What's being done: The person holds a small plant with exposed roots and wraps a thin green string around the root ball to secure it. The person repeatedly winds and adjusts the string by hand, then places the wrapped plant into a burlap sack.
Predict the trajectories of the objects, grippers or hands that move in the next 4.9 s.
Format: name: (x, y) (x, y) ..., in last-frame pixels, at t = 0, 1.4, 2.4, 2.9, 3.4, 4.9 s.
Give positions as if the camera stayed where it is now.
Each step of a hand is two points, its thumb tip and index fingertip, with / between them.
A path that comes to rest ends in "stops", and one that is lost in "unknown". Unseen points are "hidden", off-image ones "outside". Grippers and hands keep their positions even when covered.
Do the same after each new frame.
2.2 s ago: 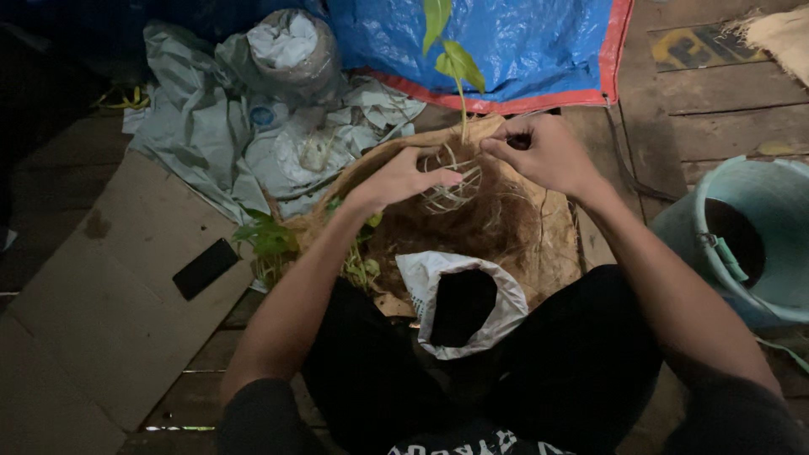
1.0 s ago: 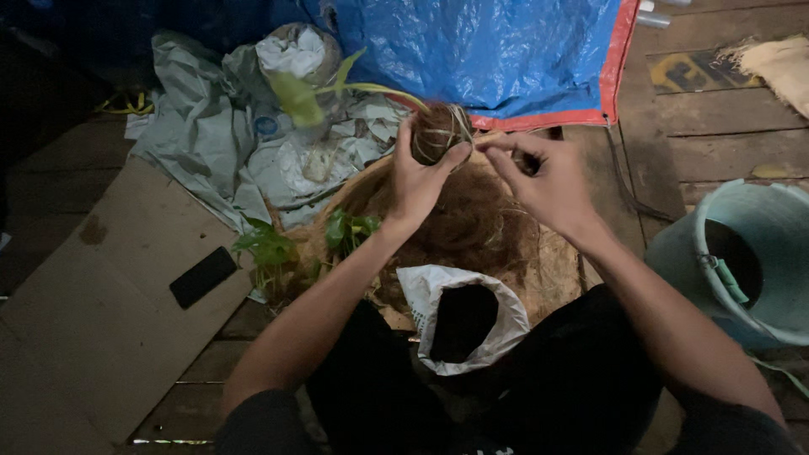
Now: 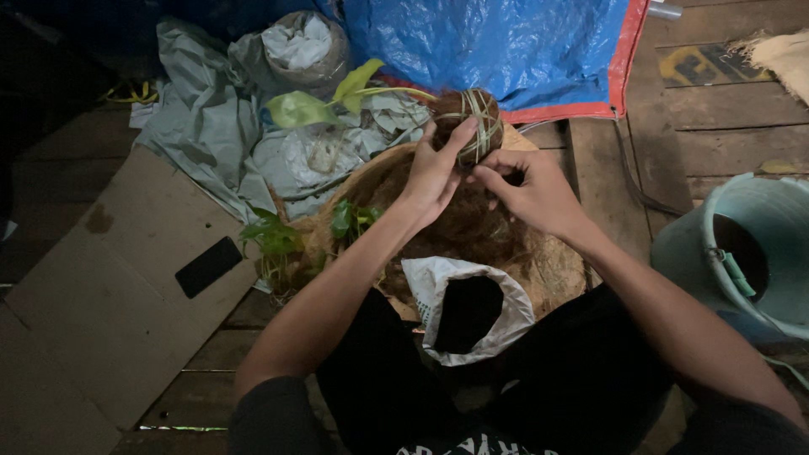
small plant with coir root ball: (465, 125) (468, 131) (470, 153) (417, 110) (351, 97) (467, 134)
thin pale green string: (478, 136) (476, 145) (481, 154) (442, 121) (499, 84) (481, 132)
left hand: (468, 124)/(467, 114) (463, 124)/(473, 131) (452, 129)/(492, 143) (379, 106)/(379, 126) (325, 105)/(349, 83) (467, 127)/(472, 136)
right hand: (479, 173)/(474, 182) (474, 187)/(467, 198) (513, 155)/(514, 152) (534, 154)/(533, 162) (735, 78)/(662, 98) (508, 129)/(507, 129)

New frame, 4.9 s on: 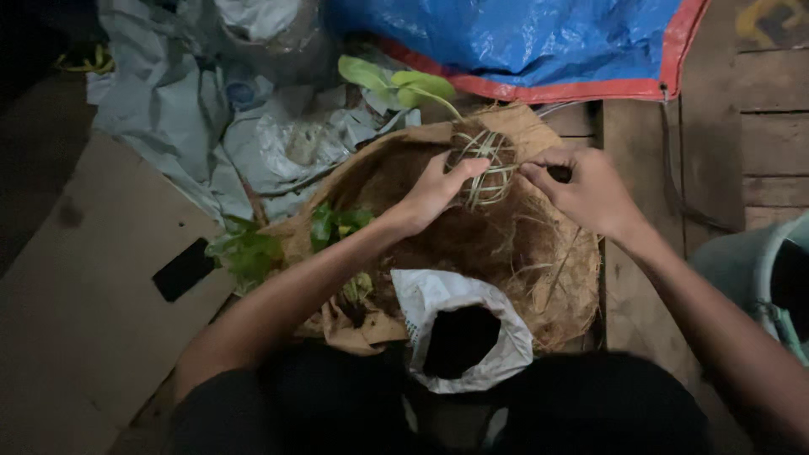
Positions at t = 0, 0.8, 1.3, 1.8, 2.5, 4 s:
small plant with coir root ball: (480, 167) (502, 180) (497, 192) (478, 197) (458, 204) (496, 435)
thin pale green string: (496, 171) (513, 177) (507, 190) (488, 193) (468, 203) (520, 406)
left hand: (479, 164)/(488, 164) (508, 180)/(507, 173) (501, 192)/(499, 185) (484, 196)/(483, 191) (465, 196)/(465, 191) outside/(520, 375)
right hand: (526, 172)/(526, 167) (545, 181)/(548, 173) (538, 195)/(538, 184) (519, 203)/(517, 200) (492, 212)/(490, 207) (571, 452)/(558, 404)

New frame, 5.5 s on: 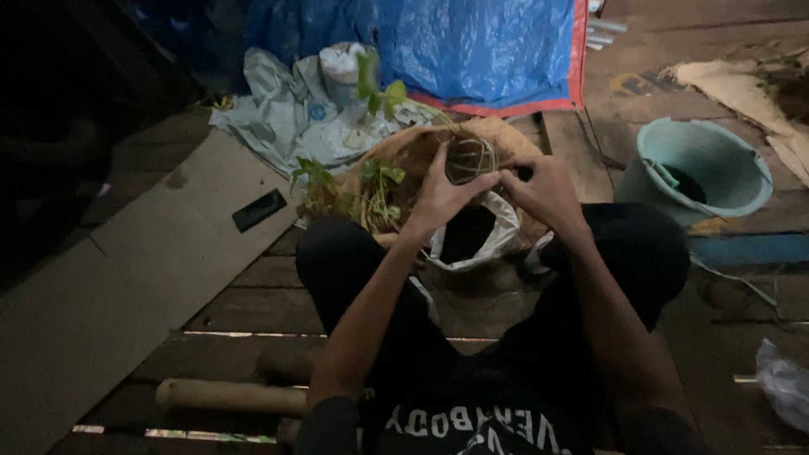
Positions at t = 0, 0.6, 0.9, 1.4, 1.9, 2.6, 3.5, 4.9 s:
small plant with coir root ball: (469, 159) (485, 140) (479, 144) (462, 145) (465, 147) (458, 146) (454, 136) (449, 162)
thin pale green string: (482, 161) (500, 142) (493, 145) (478, 147) (480, 149) (475, 147) (468, 138) (460, 165)
left hand: (492, 177)/(472, 144) (519, 163)/(489, 120) (509, 166)/(476, 124) (497, 164)/(452, 112) (498, 169)/(465, 128) (490, 166)/(451, 126) (488, 150)/(449, 116) (434, 142)/(418, 141)
right hand: (502, 172)/(504, 167) (522, 155)/(526, 140) (508, 160)/(512, 147) (498, 159)/(497, 146) (500, 157)/(502, 143) (498, 154)/(501, 144) (498, 145)/(498, 136) (477, 158)/(484, 165)

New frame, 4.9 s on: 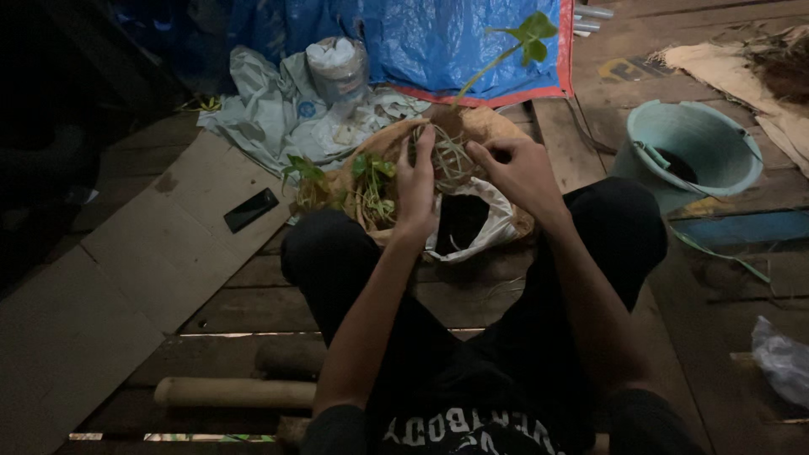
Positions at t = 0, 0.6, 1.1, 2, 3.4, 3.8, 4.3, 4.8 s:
small plant with coir root ball: (442, 154) (442, 151) (438, 153) (463, 145) (459, 148) (453, 151) (438, 141) (462, 135)
thin pale green string: (454, 157) (454, 154) (453, 155) (463, 143) (463, 148) (457, 151) (435, 139) (463, 134)
left hand: (427, 134)/(410, 135) (430, 136)/(402, 141) (435, 134)/(425, 120) (429, 142)/(427, 119) (451, 140)/(446, 123) (445, 145)/(446, 132) (449, 138)/(417, 127) (466, 151)/(429, 113)
right hand: (470, 148)/(478, 156) (473, 142)/(480, 143) (476, 143)/(480, 144) (465, 155)/(479, 139) (456, 173)/(475, 133) (453, 174)/(474, 135) (454, 161)/(466, 140) (459, 159)/(473, 129)

